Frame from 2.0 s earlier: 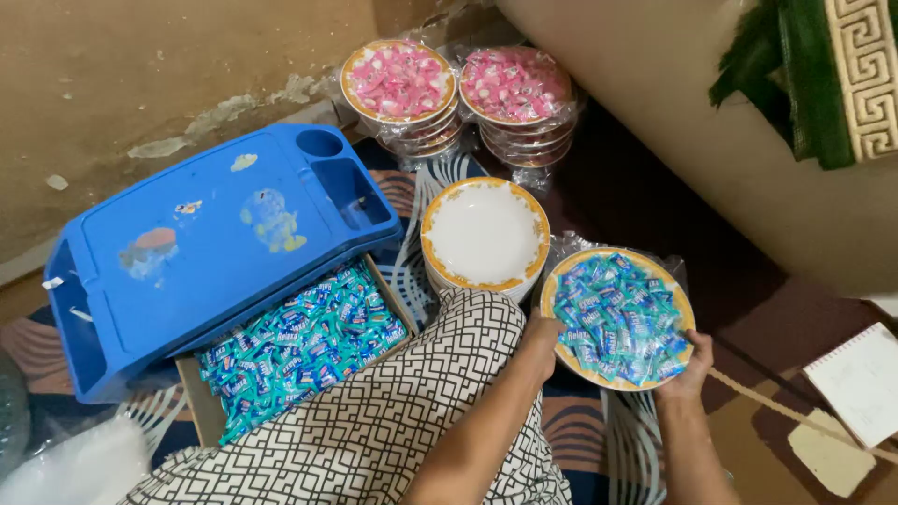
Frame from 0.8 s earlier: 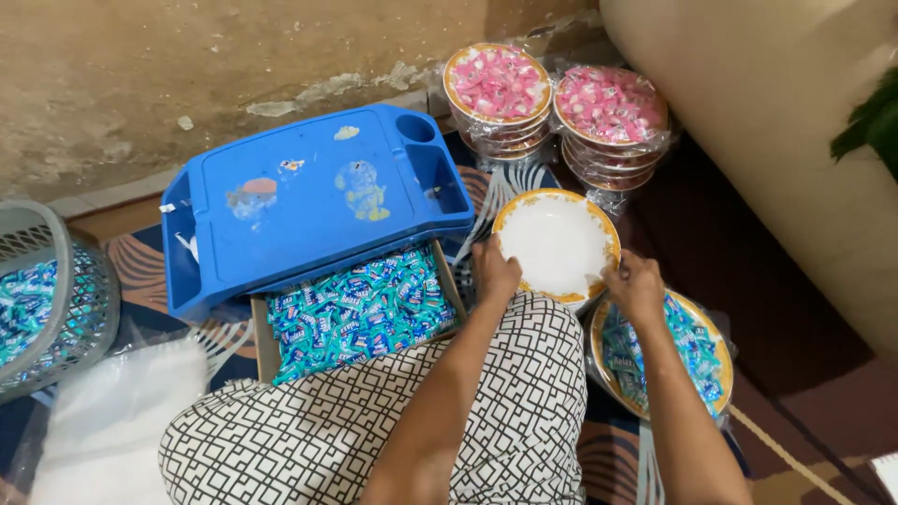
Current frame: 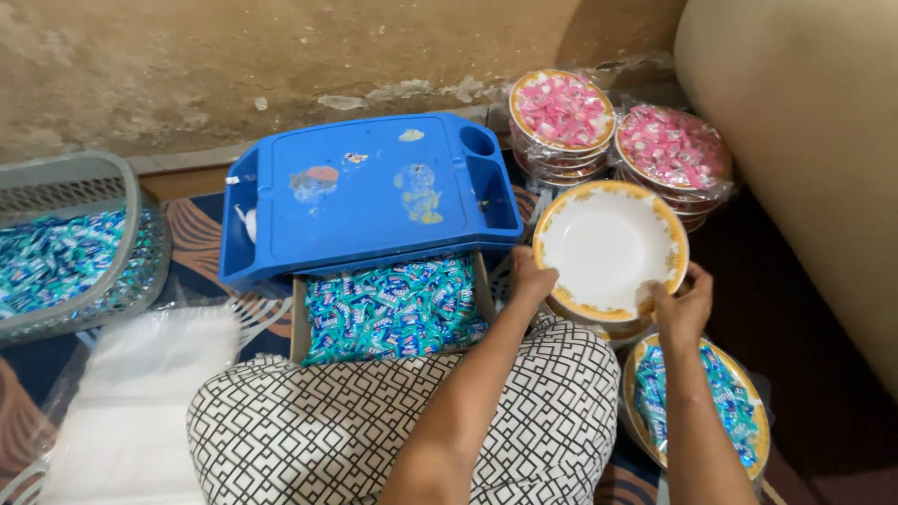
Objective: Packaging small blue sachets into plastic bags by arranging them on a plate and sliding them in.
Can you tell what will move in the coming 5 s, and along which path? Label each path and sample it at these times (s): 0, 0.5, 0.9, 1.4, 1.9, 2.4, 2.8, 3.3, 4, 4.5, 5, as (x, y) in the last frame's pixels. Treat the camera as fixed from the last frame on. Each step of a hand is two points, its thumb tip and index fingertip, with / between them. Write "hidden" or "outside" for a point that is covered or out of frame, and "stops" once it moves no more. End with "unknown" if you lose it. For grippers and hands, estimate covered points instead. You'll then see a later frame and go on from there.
white plate with gold rim: (610, 251) (405, 177) (345, 195) (312, 212) (378, 200) stops
clear plastic bag: hidden hidden hidden hidden (162, 429) (171, 407) (85, 285) (191, 233) (366, 209) (365, 201) (366, 200)
left hand: (551, 273)/(533, 256) (357, 210)/(326, 192) (309, 223)/(280, 216) (222, 251)/(216, 248) (199, 450)/(145, 459) (126, 408)/(127, 420) (42, 291)/(21, 304) (189, 329)/(156, 343) (302, 280)/(297, 266) (303, 277)/(298, 272) (336, 289)/(305, 267)
right hand: (654, 282)/(689, 265) (462, 186)/(484, 163) (394, 195)/(414, 175) (352, 223)/(352, 197) (280, 304)/(264, 300) (297, 301)/(287, 299) (280, 287)/(273, 277) (247, 194)/(237, 159) (423, 205)/(428, 171) (420, 294)/(445, 239) (449, 262)/(454, 239)

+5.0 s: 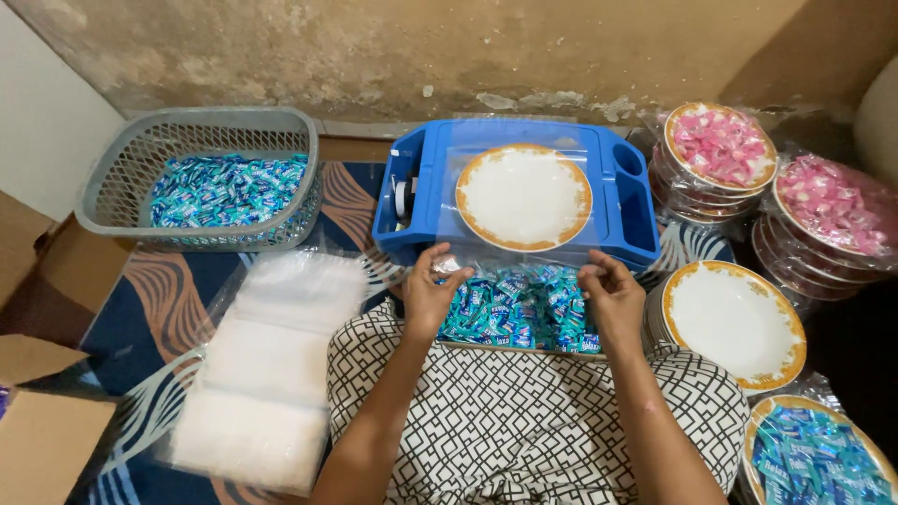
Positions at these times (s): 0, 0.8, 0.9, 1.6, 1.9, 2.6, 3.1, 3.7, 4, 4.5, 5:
white plate with gold rim: (523, 198) (523, 198) (523, 198) (523, 198) (523, 198) (523, 198) (523, 198) (523, 198) (524, 200) (561, 260) (549, 335)
clear plastic bag: (516, 196) (522, 191) (521, 191) (519, 190) (518, 190) (519, 188) (516, 185) (518, 177) (517, 172) (518, 166) (521, 178)
left hand: (472, 272)/(446, 245) (453, 247)/(452, 242) (450, 252)/(448, 249) (435, 252)/(434, 254) (436, 254)/(436, 256) (442, 240)/(446, 242) (470, 253)/(486, 259) (456, 225)/(467, 215) (456, 215)/(465, 188) (459, 209)/(465, 175) (469, 225)/(474, 191)
right hand: (583, 272)/(592, 251) (602, 250)/(603, 251) (594, 255)/(601, 258) (586, 262)/(594, 261) (592, 260)/(596, 260) (605, 241)/(603, 240) (608, 231)/(616, 227) (599, 224)/(606, 218) (567, 238)/(581, 238) (618, 277)/(630, 262) (615, 304)/(622, 267)

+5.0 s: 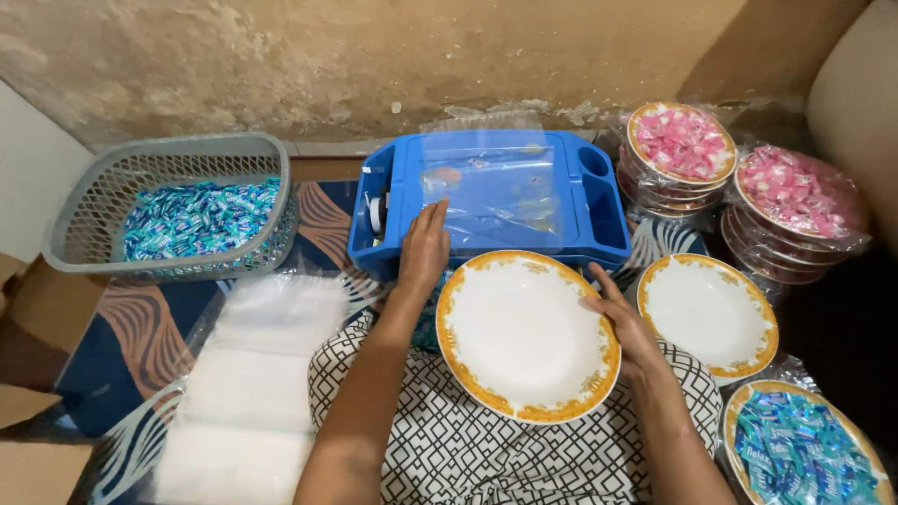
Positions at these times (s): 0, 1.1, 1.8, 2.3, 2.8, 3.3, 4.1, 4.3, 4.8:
white plate with gold rim: (528, 335) (505, 252) (499, 216) stops
small blue sachet: hidden hidden hidden hidden (456, 314) (436, 299) (490, 217) stops
small blue sachet: hidden hidden hidden hidden (531, 304) (533, 299) (503, 205) stops
left hand: (444, 234)/(446, 201) (438, 252)/(431, 236) (429, 238)/(426, 220) (443, 304)/(444, 294) (462, 317)/(469, 307) (445, 293)/(444, 291) (441, 307)/(444, 290) (450, 329)/(453, 304) (444, 312)/(455, 302)
right hand: (588, 300)/(593, 264) (567, 250)/(576, 227) (557, 227)/(563, 226) (532, 310)/(528, 308) (526, 305)/(521, 292) (526, 299)/(527, 292) (536, 313)/(530, 298) (530, 334)/(517, 310) (521, 311)/(524, 288)

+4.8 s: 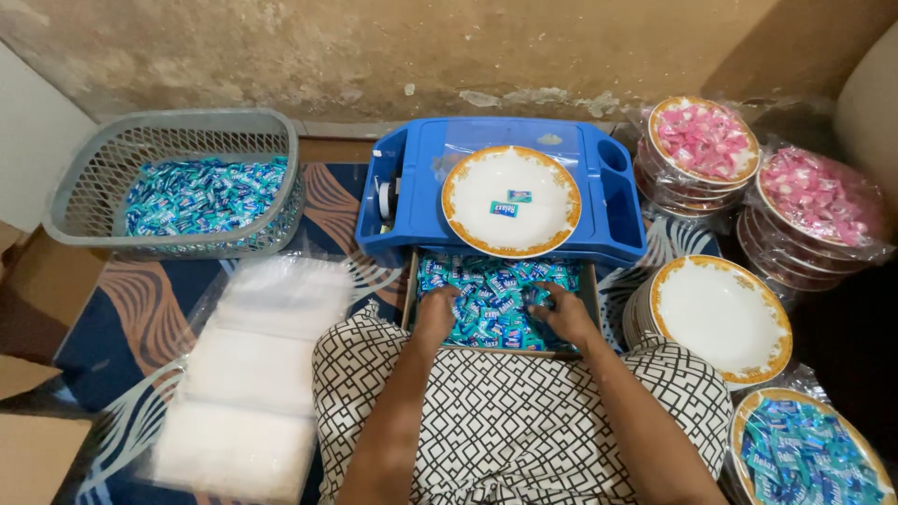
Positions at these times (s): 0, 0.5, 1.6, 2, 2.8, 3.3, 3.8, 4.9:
left hand: (450, 305)/(462, 295) (457, 311)/(465, 303) (456, 324)/(455, 300) (459, 310)/(466, 300) (487, 235)/(506, 219) (450, 324)/(457, 300) (454, 318)/(464, 301) (450, 306)/(461, 300)
right hand: (530, 308)/(533, 284) (528, 306)/(525, 291) (544, 331)/(534, 302) (536, 321)/(529, 316) (549, 245)/(540, 222) (547, 339)/(540, 315) (538, 320)/(527, 311) (534, 306)/(532, 299)

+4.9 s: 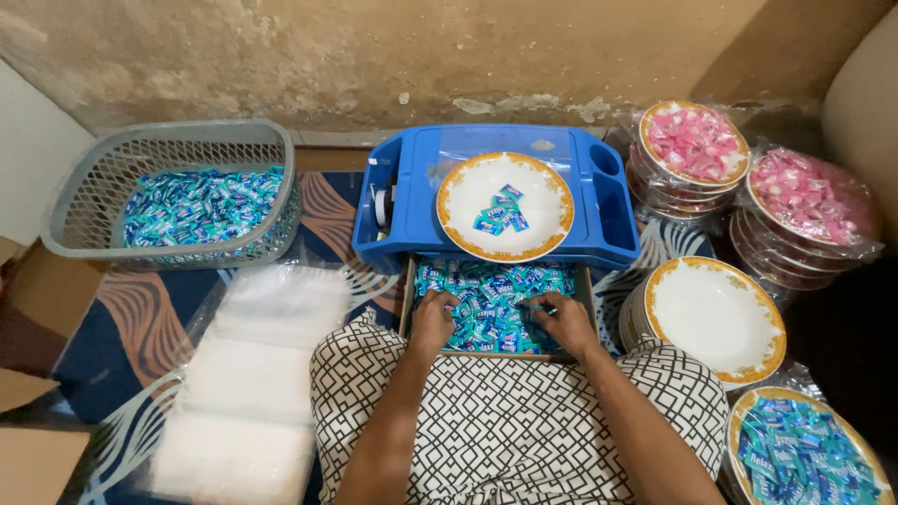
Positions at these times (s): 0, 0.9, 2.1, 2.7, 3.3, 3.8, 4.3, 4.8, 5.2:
left hand: (448, 312)/(459, 306) (441, 310)/(450, 298) (450, 256)/(459, 245) (437, 294)/(448, 287) (442, 304)/(450, 295) (445, 318)/(447, 295) (444, 306)/(451, 301) (437, 284)/(453, 273) (438, 236)/(445, 222)
right hand: (531, 311)/(529, 304) (549, 312)/(539, 297) (554, 270)/(548, 259) (488, 230)/(494, 210) (533, 237)/(520, 230) (544, 319)/(535, 294) (536, 315)/(529, 306) (545, 292)/(535, 282) (568, 236)/(559, 224)

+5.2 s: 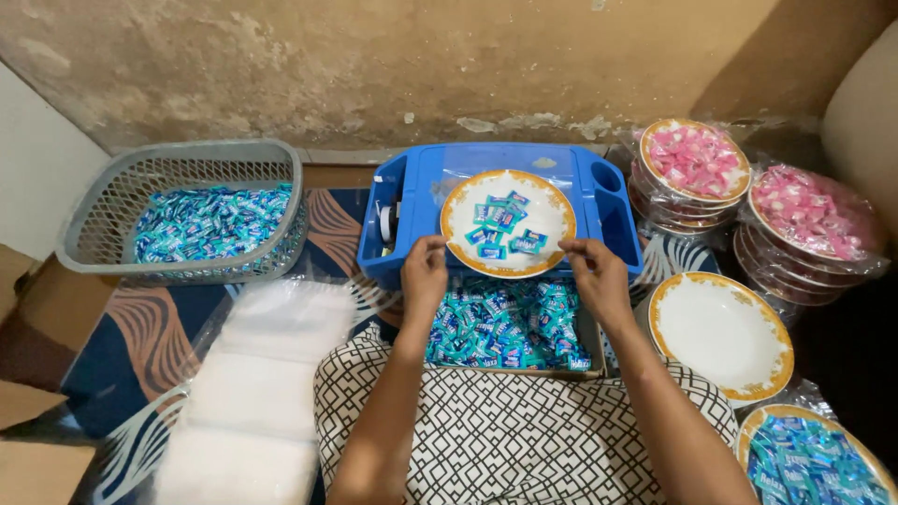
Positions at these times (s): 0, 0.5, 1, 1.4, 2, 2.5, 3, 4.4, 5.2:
left hand: (440, 254)/(447, 240) (454, 342)/(456, 326) (457, 324)/(448, 329) (443, 286)/(443, 274) (440, 318)/(438, 298) (445, 338)/(457, 331) (437, 308)/(449, 296) (451, 331)/(455, 325) (456, 250)/(460, 241)
right hand: (568, 253)/(559, 242) (536, 348)/(535, 334) (531, 327)/(527, 321) (550, 304)/(537, 286) (552, 326)/(542, 313) (540, 344)/(530, 332) (541, 314)/(533, 303) (541, 327)/(534, 314) (564, 257)/(551, 252)

